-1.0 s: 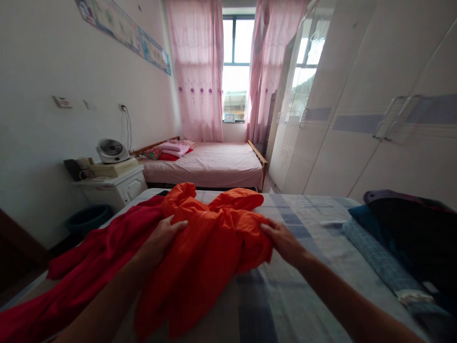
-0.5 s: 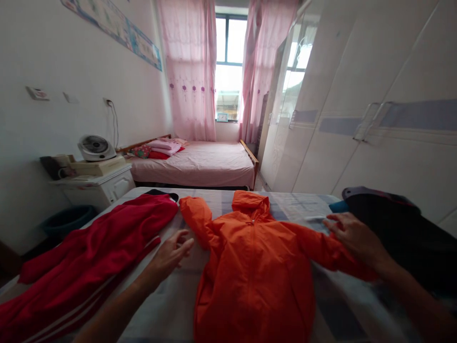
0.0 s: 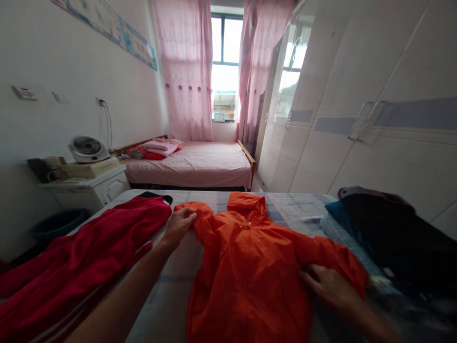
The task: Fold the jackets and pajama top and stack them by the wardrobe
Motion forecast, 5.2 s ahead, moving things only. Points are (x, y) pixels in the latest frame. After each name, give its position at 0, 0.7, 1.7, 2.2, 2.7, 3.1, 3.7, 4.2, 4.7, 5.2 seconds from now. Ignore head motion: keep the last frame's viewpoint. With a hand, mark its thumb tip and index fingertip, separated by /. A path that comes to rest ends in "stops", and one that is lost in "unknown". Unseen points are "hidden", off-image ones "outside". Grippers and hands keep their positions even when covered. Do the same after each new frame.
orange hooded jacket: (250, 269) (227, 259) (234, 248) (235, 259) (236, 268) (236, 264) (238, 269) (238, 265) (241, 246) (241, 255)
left hand: (197, 212)/(196, 213) (176, 327)/(194, 276) (147, 263)/(161, 237) unknown
right hand: (300, 266)/(301, 272) (269, 336)/(255, 289) (326, 252)/(317, 231) unknown

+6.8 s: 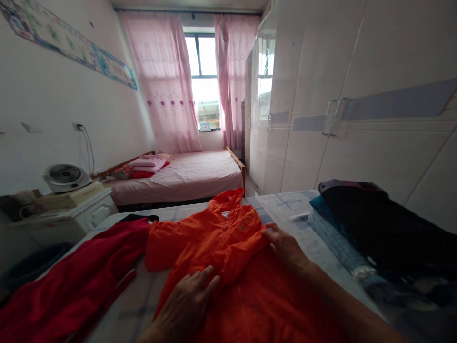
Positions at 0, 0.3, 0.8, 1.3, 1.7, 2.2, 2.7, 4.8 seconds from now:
orange hooded jacket: (232, 265) (233, 263) (228, 252) (228, 256) (227, 259) (232, 258) (231, 263) (230, 265)
left hand: (205, 287)/(218, 283) (214, 270)/(217, 276) (259, 212)/(255, 211) (252, 207)/(248, 204) (251, 213)/(248, 211) (255, 204)/(252, 202) (236, 275)/(242, 253) (203, 227)/(203, 224)
right hand: (273, 240)/(262, 234) (278, 237)/(273, 239) (273, 244)/(269, 250) (280, 243)/(267, 235) (279, 239)/(276, 235) (285, 240)/(283, 240) (274, 237)/(273, 227) (264, 305)/(267, 307)

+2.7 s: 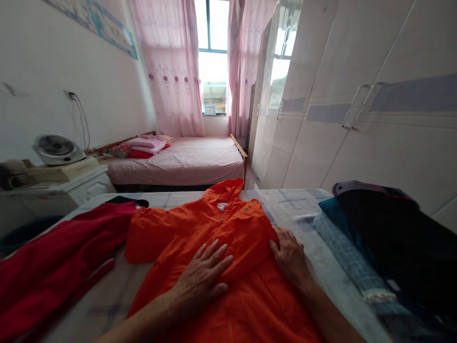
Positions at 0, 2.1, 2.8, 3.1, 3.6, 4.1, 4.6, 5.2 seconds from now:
orange hooded jacket: (223, 262) (221, 266) (218, 258) (215, 257) (217, 253) (212, 253) (214, 254) (216, 256)
left hand: (227, 279)/(235, 254) (195, 219)/(196, 215) (184, 210)/(184, 212) (169, 219)/(175, 218) (168, 249)/(175, 251) (151, 257)/(156, 262) (158, 264)/(161, 271) (189, 212)/(196, 211)
right hand: (274, 238)/(274, 227) (256, 323)/(259, 325) (255, 241)/(253, 240) (266, 261)/(265, 266) (187, 210)/(194, 214) (186, 199)/(191, 197) (186, 199)/(191, 197) (238, 258)/(244, 266)

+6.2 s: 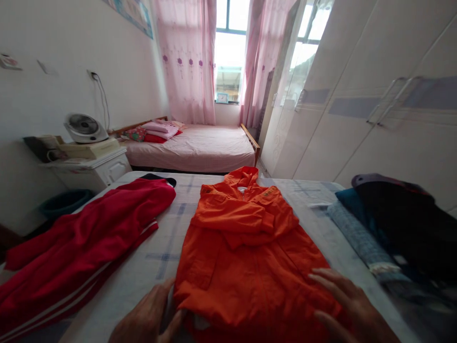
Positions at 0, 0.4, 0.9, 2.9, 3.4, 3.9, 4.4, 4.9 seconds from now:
orange hooded jacket: (246, 246) (252, 253) (253, 253) (251, 235) (239, 213) (237, 219) (240, 228) (246, 236)
right hand: (318, 305)/(310, 274) (325, 331)/(311, 299) (328, 325)/(315, 299) (300, 208)/(295, 203) unknown

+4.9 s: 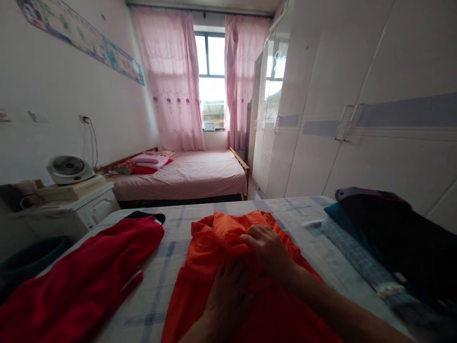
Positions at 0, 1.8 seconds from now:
orange hooded jacket: (241, 274) outside
left hand: (252, 294)/(256, 271) outside/(242, 326)
right hand: (247, 246)/(239, 239) outside/(274, 338)

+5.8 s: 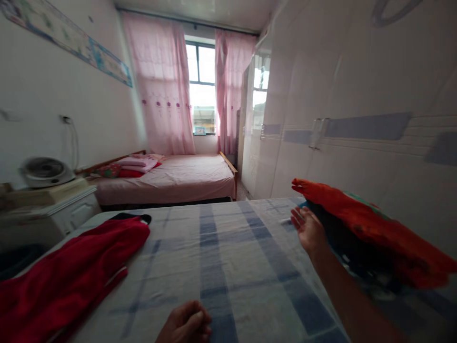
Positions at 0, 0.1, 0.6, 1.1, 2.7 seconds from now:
red jacket with white stripes: (71, 272) (71, 272) (71, 272) (18, 307) (224, 268)
left hand: (210, 310)/(209, 321) (208, 311)/(210, 320) (177, 304)/(187, 300) (16, 335)/(26, 312) (200, 295)/(195, 263)
right hand: (299, 212)/(300, 208) (271, 238)/(270, 233) (257, 253)/(257, 249) (257, 253)/(256, 250) (280, 237)/(277, 231)

